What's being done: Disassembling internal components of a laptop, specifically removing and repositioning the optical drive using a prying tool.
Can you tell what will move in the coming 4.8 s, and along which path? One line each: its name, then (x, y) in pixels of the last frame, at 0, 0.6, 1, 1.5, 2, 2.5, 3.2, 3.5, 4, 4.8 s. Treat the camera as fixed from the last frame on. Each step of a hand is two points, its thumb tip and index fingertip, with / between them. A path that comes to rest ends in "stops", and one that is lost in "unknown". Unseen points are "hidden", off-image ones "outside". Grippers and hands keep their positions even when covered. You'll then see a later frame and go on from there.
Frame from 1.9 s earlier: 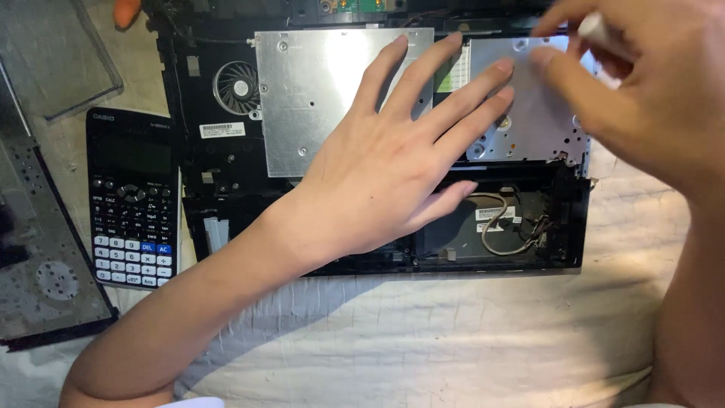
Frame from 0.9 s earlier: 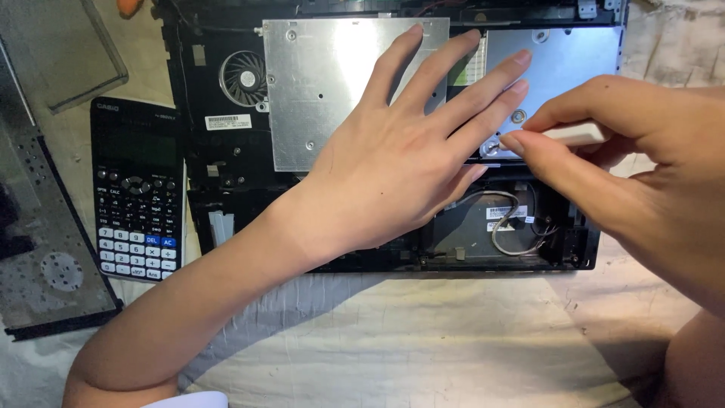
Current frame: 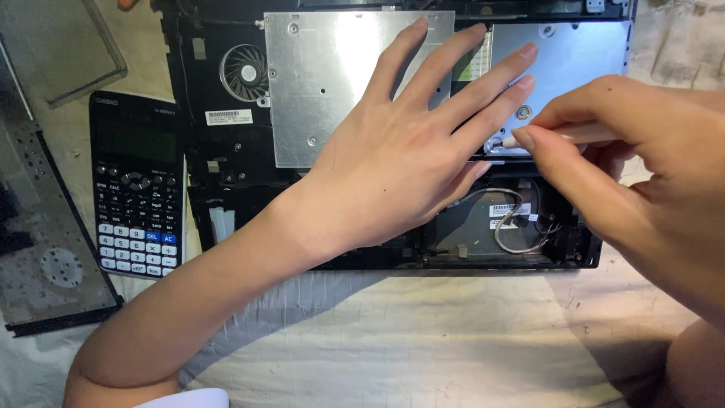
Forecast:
white-handled screwdriver: (561, 135) (553, 138) (547, 141) (570, 141) (555, 148) (558, 149) (561, 150) (558, 151) (554, 152) (560, 149)
left hand: (488, 160)/(525, 83) (492, 157)/(525, 83) (492, 167)/(521, 96) (492, 170)/(525, 96) (493, 170)/(534, 95) (490, 171)/(522, 100) (496, 169)/(536, 89) (493, 169)/(533, 88) (493, 170)/(525, 92) (495, 166)/(531, 61)
right hand: (530, 128)/(535, 138) (504, 137)/(534, 146) (530, 142)/(504, 102) (537, 149)/(528, 115) (541, 162)/(521, 123) (523, 152)/(533, 113) (510, 162)/(532, 135) (520, 141)/(537, 139) (539, 154)/(526, 125) (504, 152)/(517, 162)

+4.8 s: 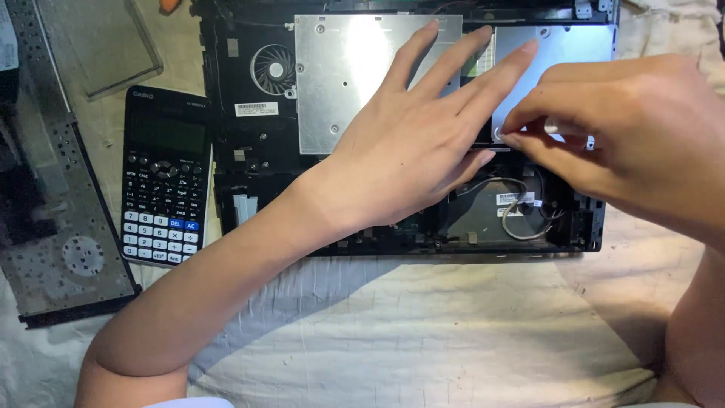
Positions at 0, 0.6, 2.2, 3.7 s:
white-handled screwdriver: (555, 127) (521, 145) (610, 25) hidden
left hand: (497, 149)/(528, 47) (493, 147)/(522, 47) (492, 156)/(537, 83) (485, 158)/(531, 84)
right hand: (506, 132)/(517, 141) (539, 138)/(540, 143) (563, 32)/(566, 9) unknown

